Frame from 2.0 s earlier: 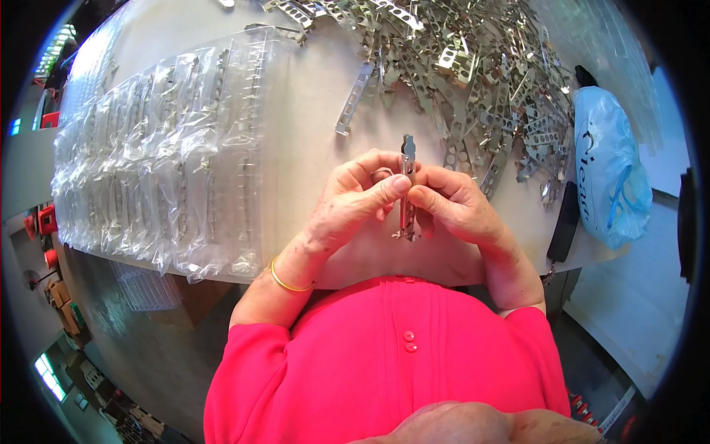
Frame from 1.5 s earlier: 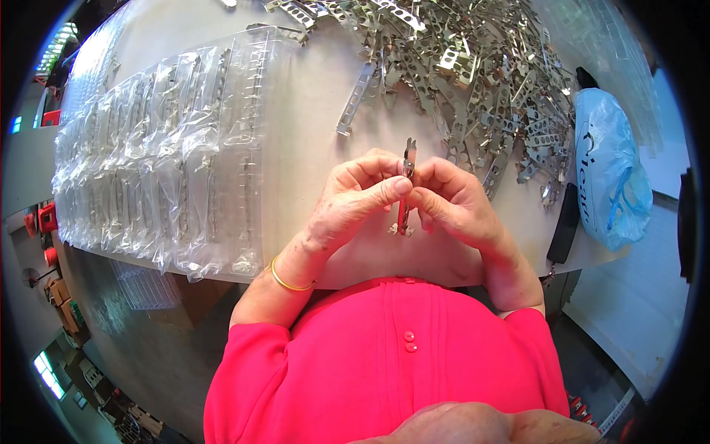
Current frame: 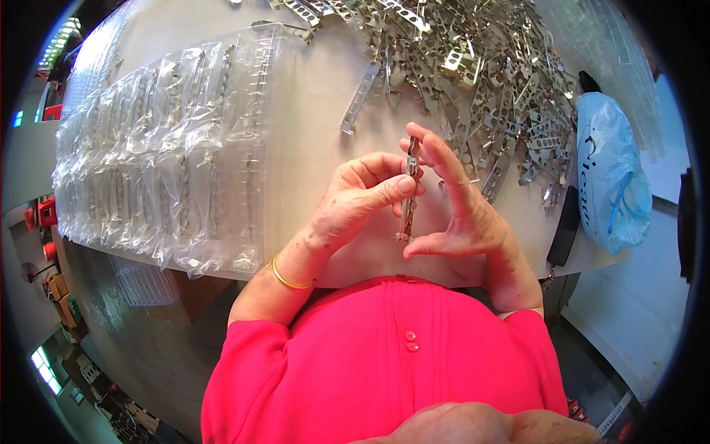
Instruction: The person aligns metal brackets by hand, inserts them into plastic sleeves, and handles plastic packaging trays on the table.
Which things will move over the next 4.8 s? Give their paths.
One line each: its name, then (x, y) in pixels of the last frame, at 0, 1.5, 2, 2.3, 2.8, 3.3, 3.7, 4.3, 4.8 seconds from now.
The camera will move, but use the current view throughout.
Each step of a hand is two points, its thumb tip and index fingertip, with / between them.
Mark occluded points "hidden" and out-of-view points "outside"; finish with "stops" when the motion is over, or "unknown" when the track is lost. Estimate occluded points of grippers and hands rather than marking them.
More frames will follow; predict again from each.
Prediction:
small stack of metal brackets: (409, 189) (442, 194) (475, 167) (478, 170) (479, 174) (471, 174) (471, 176) (473, 176) (480, 174)
left hand: (408, 181)/(418, 171) (423, 219)/(436, 191) (478, 182)/(476, 197) (481, 173)/(482, 189) (481, 177)/(480, 195) stops
right hand: (411, 254)/(423, 135) (441, 208)/(441, 189) (586, 192)/(591, 183) (636, 197)/(633, 194) (613, 161)/(613, 159) (610, 156)/(608, 156) (610, 140)/(609, 132) (620, 164)/(618, 155) (666, 238)/(657, 236)

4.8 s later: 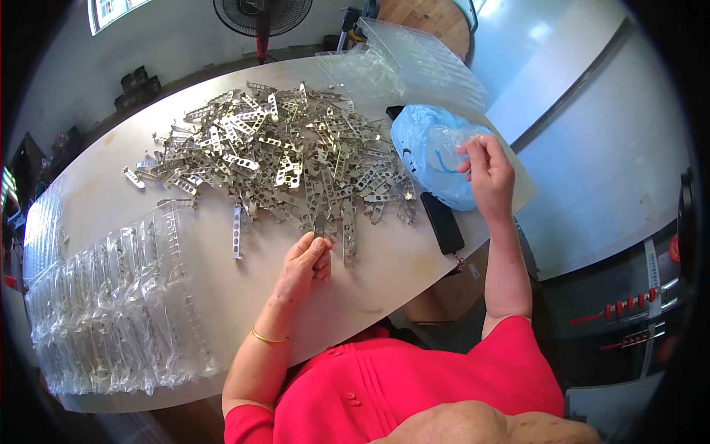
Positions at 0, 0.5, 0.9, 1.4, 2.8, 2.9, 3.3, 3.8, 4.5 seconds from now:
small stack of metal brackets: (321, 234) (294, 235) (296, 243) (282, 231) (286, 240) (285, 232) (291, 233) (275, 229) (277, 229)
clear plastic sleeve: (450, 148) (346, 202) (340, 208) (330, 207) (302, 230) (300, 229) (299, 210) (313, 163) (301, 167)
left hand: (322, 237)/(330, 248) (292, 228)/(306, 239) (291, 227)/(307, 231) (282, 224)/(296, 227) (279, 228)/(291, 233) (281, 226)/(295, 233) (290, 229)/(303, 237) (273, 222)/(289, 224) (274, 224)/(287, 225)
right hand: (473, 142)/(469, 151) (382, 185)/(377, 194) (376, 169)/(371, 183) (366, 175)/(367, 180) (336, 253)/(328, 250) (339, 255)/(327, 254) (321, 215)/(320, 217) (324, 144)/(324, 153) (313, 149)/(315, 153)

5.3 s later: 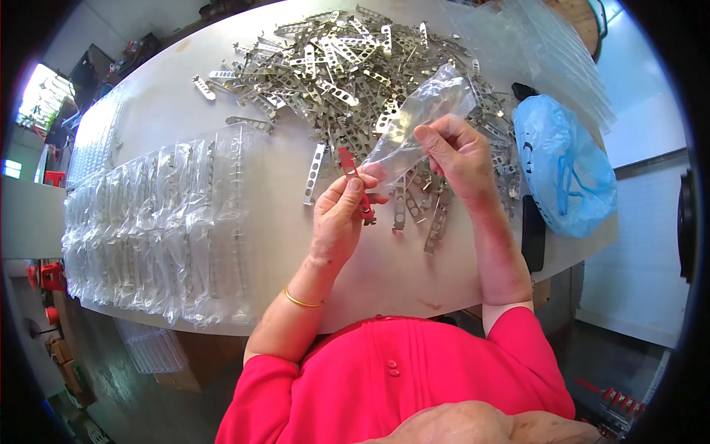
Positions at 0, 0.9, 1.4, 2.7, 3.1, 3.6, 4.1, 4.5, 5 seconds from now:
small stack of metal brackets: (356, 185) (383, 197) (392, 205) (397, 214) (398, 212) (399, 214) (403, 210) (399, 203) (393, 207)
clear plastic sleeve: (417, 125) (453, 156) (451, 142) (433, 169) (434, 168) (428, 175) (419, 176) (412, 165) (405, 169)
left hand: (354, 178)/(373, 183) (381, 195)/(397, 205) (391, 202)/(409, 196) (398, 206)/(410, 200) (392, 213)/(404, 220) (393, 211)/(401, 214) (393, 220)/(403, 194) (392, 208)/(399, 207) (387, 219)/(396, 210)
right hand: (420, 131)/(423, 141) (479, 145)/(469, 152) (473, 130)/(464, 143) (435, 174)/(437, 184) (424, 187)/(422, 184) (425, 195)/(415, 177) (429, 175)/(425, 183) (433, 175)/(420, 174) (416, 199)/(411, 194)

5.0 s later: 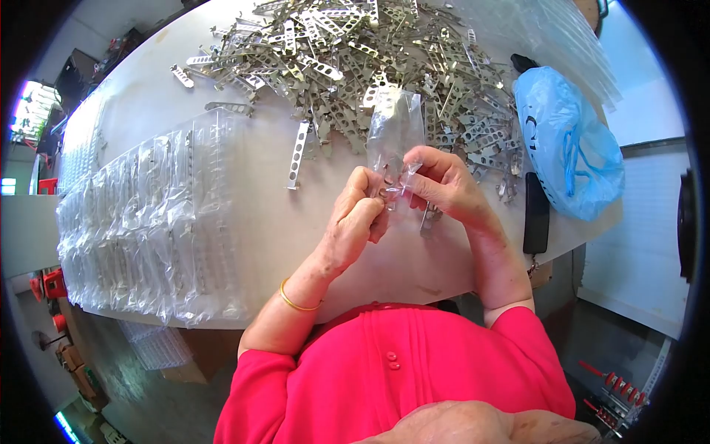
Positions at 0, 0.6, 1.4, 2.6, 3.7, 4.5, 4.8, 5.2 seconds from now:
small stack of metal brackets: (383, 189) (388, 187) (392, 189) (399, 183) (405, 189) (409, 163) (405, 155) (418, 145)
clear plastic sleeve: (395, 147) (405, 158) (412, 171) (404, 177) (414, 181) (416, 162) (407, 155) (410, 146)
left hand: (377, 202)/(387, 192) (382, 182)/(388, 169) (381, 199)/(386, 196) (388, 197)/(385, 194) (389, 208)/(395, 190) (364, 180)/(365, 178) (352, 172)/(352, 172) (346, 171)/(347, 165)
right hand: (409, 179)/(403, 174) (399, 195)/(386, 185) (414, 196)/(390, 172) (402, 194)/(400, 184) (433, 148)/(430, 156) (446, 137)/(438, 141) (455, 130)/(447, 135) (467, 128)/(460, 129)

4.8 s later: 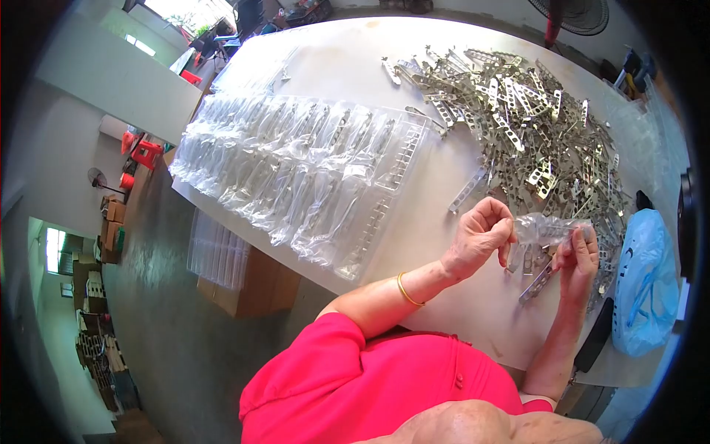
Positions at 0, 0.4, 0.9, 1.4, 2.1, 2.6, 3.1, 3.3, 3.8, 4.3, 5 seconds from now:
small stack of metal brackets: (546, 231) (557, 228) (549, 238) (544, 249) (517, 272) (459, 238) (360, 211) (374, 212) (376, 212) (371, 225) (371, 225)
clear plastic sleeve: (548, 231) (552, 227) (553, 240) (546, 254) (522, 273) (461, 238) (360, 211) (374, 212) (374, 212) (368, 228) (368, 228)
perforated metal bracket: (467, 190) (467, 190) (467, 190) (467, 190) (467, 190) (467, 190) (467, 190) (467, 190) (467, 190) (472, 183) (494, 212)
left hand: (513, 222)/(511, 222) (506, 220)/(507, 216) (529, 246)/(526, 234) (507, 271)/(509, 266) (478, 283)/(483, 267) (439, 268)/(438, 263) (357, 232)/(350, 236) (368, 233)/(359, 238) (369, 237)/(362, 236) (462, 219)/(462, 210) (482, 253)/(486, 254)
right hand: (582, 230)/(576, 231) (590, 233)/(585, 231) (580, 233)/(577, 234) (564, 241)/(558, 228) (521, 272)/(522, 265) (512, 287)/(512, 258) (513, 277)/(507, 264) (514, 275)/(508, 264) (513, 274)/(506, 266) (506, 282)/(502, 272) (515, 263)/(508, 260)

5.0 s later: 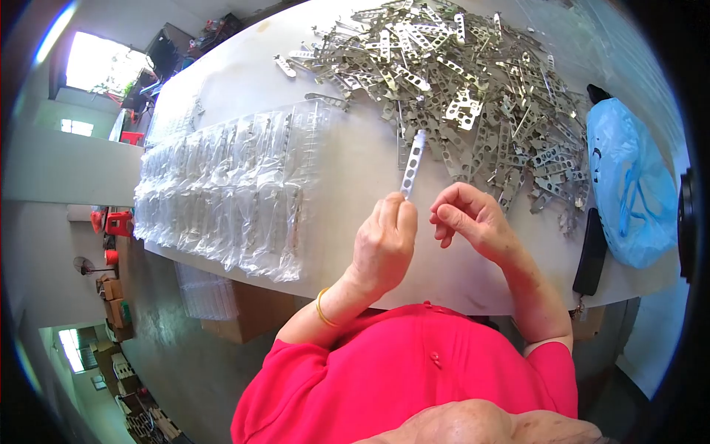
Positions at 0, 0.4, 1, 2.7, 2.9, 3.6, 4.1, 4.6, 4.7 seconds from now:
perforated metal bracket: (413, 165) (455, 181) (448, 201) (446, 201) (446, 201) (442, 208) (422, 200) (418, 197) (417, 197)
left hand: (407, 214)/(409, 214) (446, 231)/(450, 228) (438, 206)/(440, 208) (436, 207)/(438, 211) (436, 208)/(438, 211) (432, 210)/(445, 190) (414, 189)/(429, 196) (407, 188)/(420, 198) (406, 187)/(417, 198)
right hand: (443, 212)/(437, 211) (451, 196)/(456, 205) (447, 201)/(458, 215) (444, 205)/(453, 217) (443, 206)/(453, 217) (445, 208)/(441, 222) (441, 194)/(442, 193) (427, 146)/(431, 129) (433, 138)/(435, 127)

